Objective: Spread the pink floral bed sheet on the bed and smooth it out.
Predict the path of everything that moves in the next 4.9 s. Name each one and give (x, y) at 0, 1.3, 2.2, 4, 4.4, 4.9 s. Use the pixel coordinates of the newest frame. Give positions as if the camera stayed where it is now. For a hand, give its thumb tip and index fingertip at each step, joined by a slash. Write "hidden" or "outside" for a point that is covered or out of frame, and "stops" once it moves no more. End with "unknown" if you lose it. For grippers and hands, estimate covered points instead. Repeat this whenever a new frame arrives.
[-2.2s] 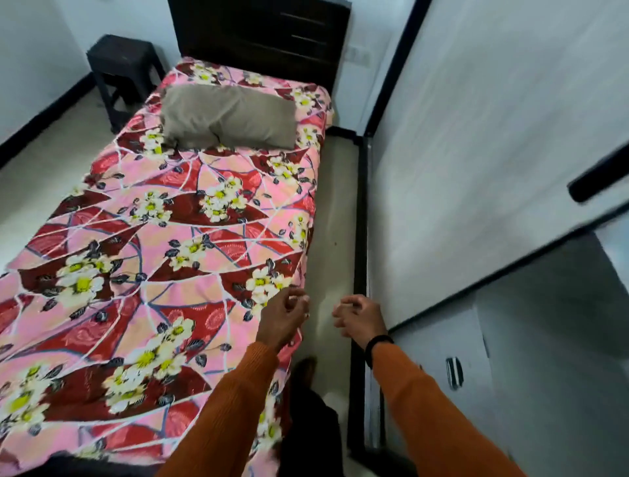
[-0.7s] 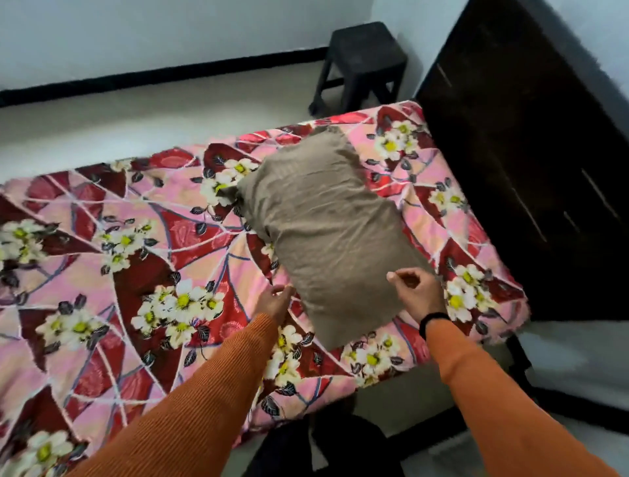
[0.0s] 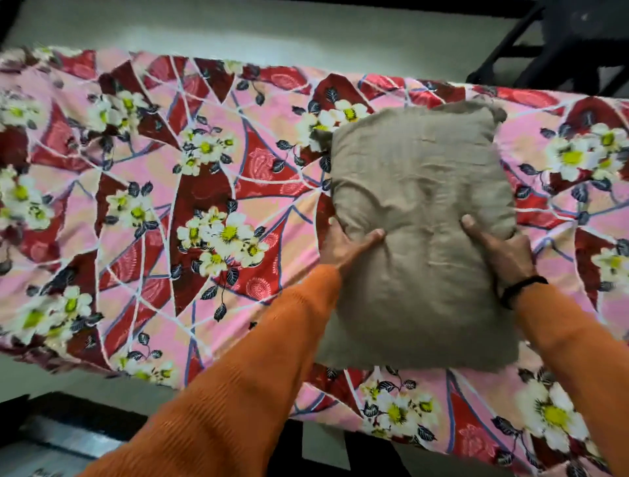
pink floral bed sheet: (226, 226) (226, 226) (537, 254) hidden hidden (520, 248)
grey-brown pillow: (421, 234) (268, 203) hidden hidden hidden hidden
left hand: (387, 232)/(347, 215) (449, 288)/(446, 280) (623, 375)/(628, 344) unknown
right hand: (463, 219)/(472, 218) (498, 309)/(497, 303) outside unknown

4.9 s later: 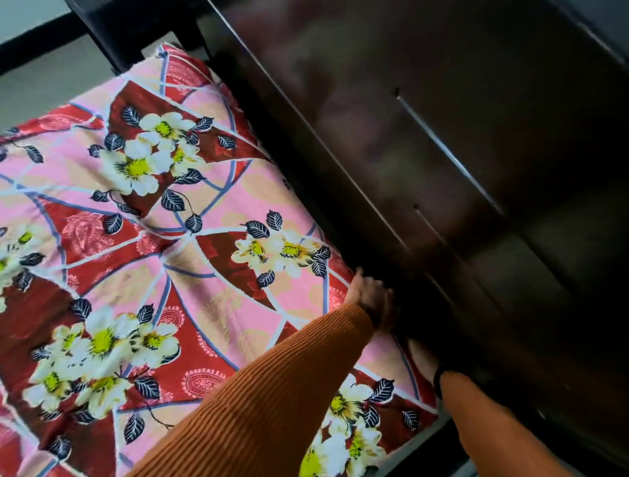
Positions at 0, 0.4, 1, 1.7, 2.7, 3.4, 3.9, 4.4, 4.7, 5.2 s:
pink floral bed sheet: (152, 275) (125, 295) (90, 274) (83, 224) (98, 217) (99, 227) (107, 225) (113, 238) (112, 282) (82, 330)
left hand: (392, 311)/(375, 305) (358, 305)/(355, 278) (252, 235)/(245, 208) (168, 146)/(144, 121) (168, 141)/(137, 110) (155, 129)/(119, 99) (160, 129)/(125, 100) (172, 143)/(146, 123) (224, 198)/(205, 172) (98, 353)/(57, 342)

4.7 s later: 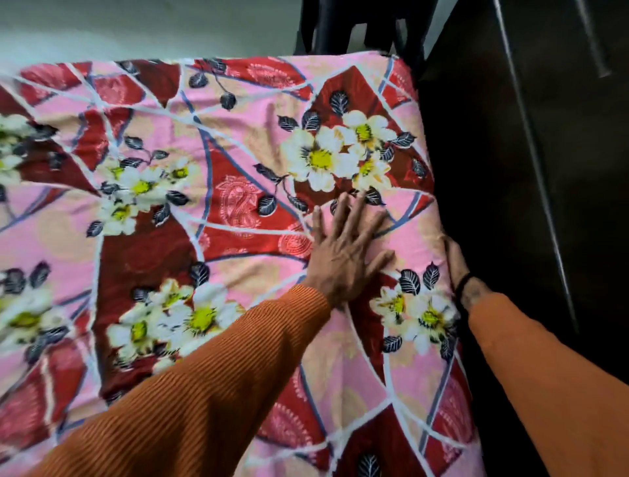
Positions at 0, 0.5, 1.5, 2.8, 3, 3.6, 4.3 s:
pink floral bed sheet: (221, 256) (183, 295) outside stops
grey-brown pillow: hidden outside outside (333, 331) (312, 346) (328, 307) (328, 307)
left hand: (387, 252)/(378, 212) (195, 342)/(163, 305) outside (201, 434)/(204, 418) outside/(133, 468) unknown
right hand: (442, 224)/(412, 236) (336, 300)/(357, 258) outside (424, 365)/(473, 340) (383, 426)/(453, 378) unknown

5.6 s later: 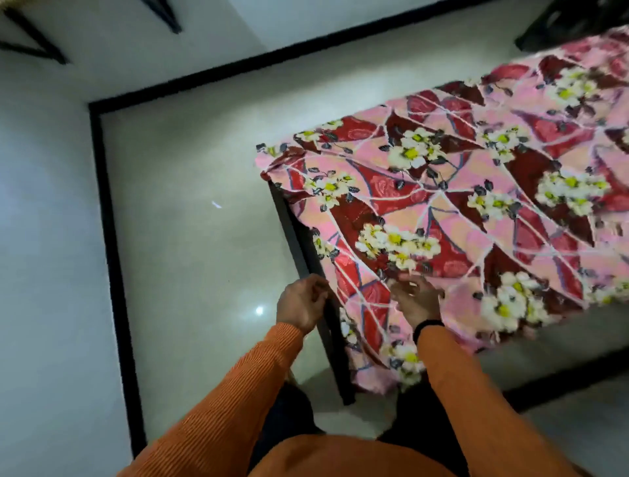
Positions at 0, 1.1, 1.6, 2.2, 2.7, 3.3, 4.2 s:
pink floral bed sheet: (482, 202) (393, 248) (356, 261) (367, 255) (362, 267) (363, 259) (359, 215)
left hand: (322, 293)/(325, 287) (340, 270)/(345, 266) (323, 281)/(324, 280) (338, 319)/(354, 311) (361, 358)/(361, 355) (325, 253)/(327, 247) (290, 177)/(287, 156)
right hand: (389, 286)/(394, 283) (359, 318)/(368, 315) (339, 324)/(342, 328) (357, 340)/(377, 335) (363, 370)/(362, 378) (338, 287)/(346, 284) (301, 209)/(305, 196)

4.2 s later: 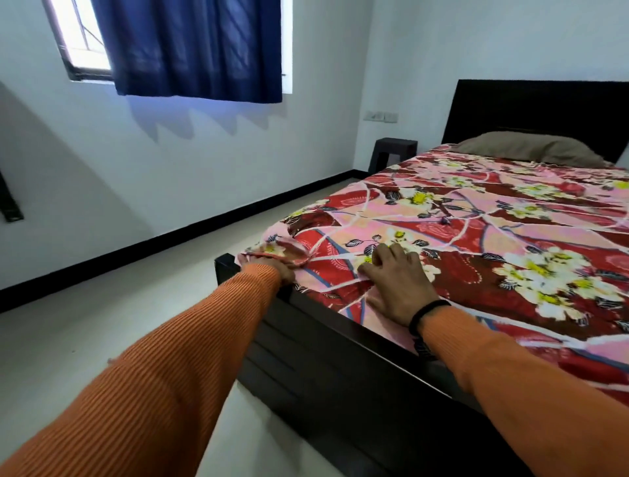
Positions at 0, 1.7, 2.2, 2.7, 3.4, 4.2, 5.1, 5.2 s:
pink floral bed sheet: (482, 226) (567, 257) outside (614, 271) (584, 259) (534, 205) (471, 224) (464, 216)
left hand: (299, 278)/(275, 256) outside unknown
right hand: (364, 297)/(360, 267) outside outside outside outside outside (446, 290)/(415, 258) (448, 287)/(414, 257)

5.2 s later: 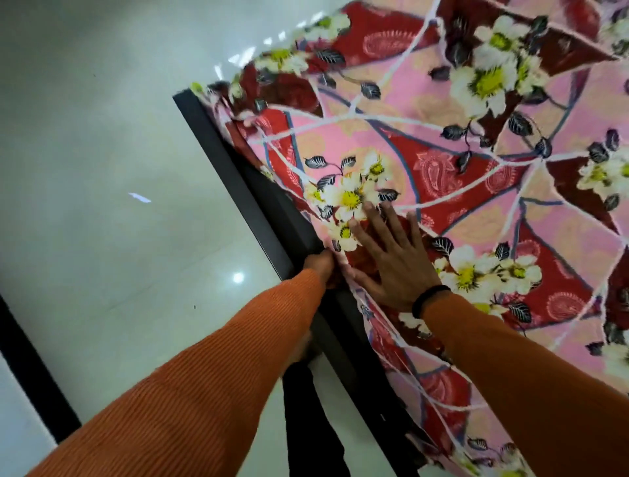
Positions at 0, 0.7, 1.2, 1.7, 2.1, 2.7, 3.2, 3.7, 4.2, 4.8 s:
pink floral bed sheet: (477, 182) (437, 112) (418, 75) (451, 78) (447, 54) (425, 69) (427, 82) (408, 92) (414, 99) (409, 130)
left hand: (329, 247)/(338, 260) (271, 143)/(303, 149) (218, 76)/(221, 80) (294, 34)/(278, 83) (300, 40)/(285, 84) (245, 68)/(254, 100) (260, 145)/(256, 152) (269, 128)/(295, 135) (250, 132)/(264, 147) (262, 128)/(295, 142)
right hand: (352, 268)/(357, 219) (299, 147)/(311, 93) (286, 155)/(303, 101) (293, 92)/(320, 61) (329, 44)/(376, 23) (324, 48)/(371, 26) (316, 50)/(368, 27) (312, 59)/(360, 31) (303, 77)/(350, 42) (301, 99)/(343, 65)

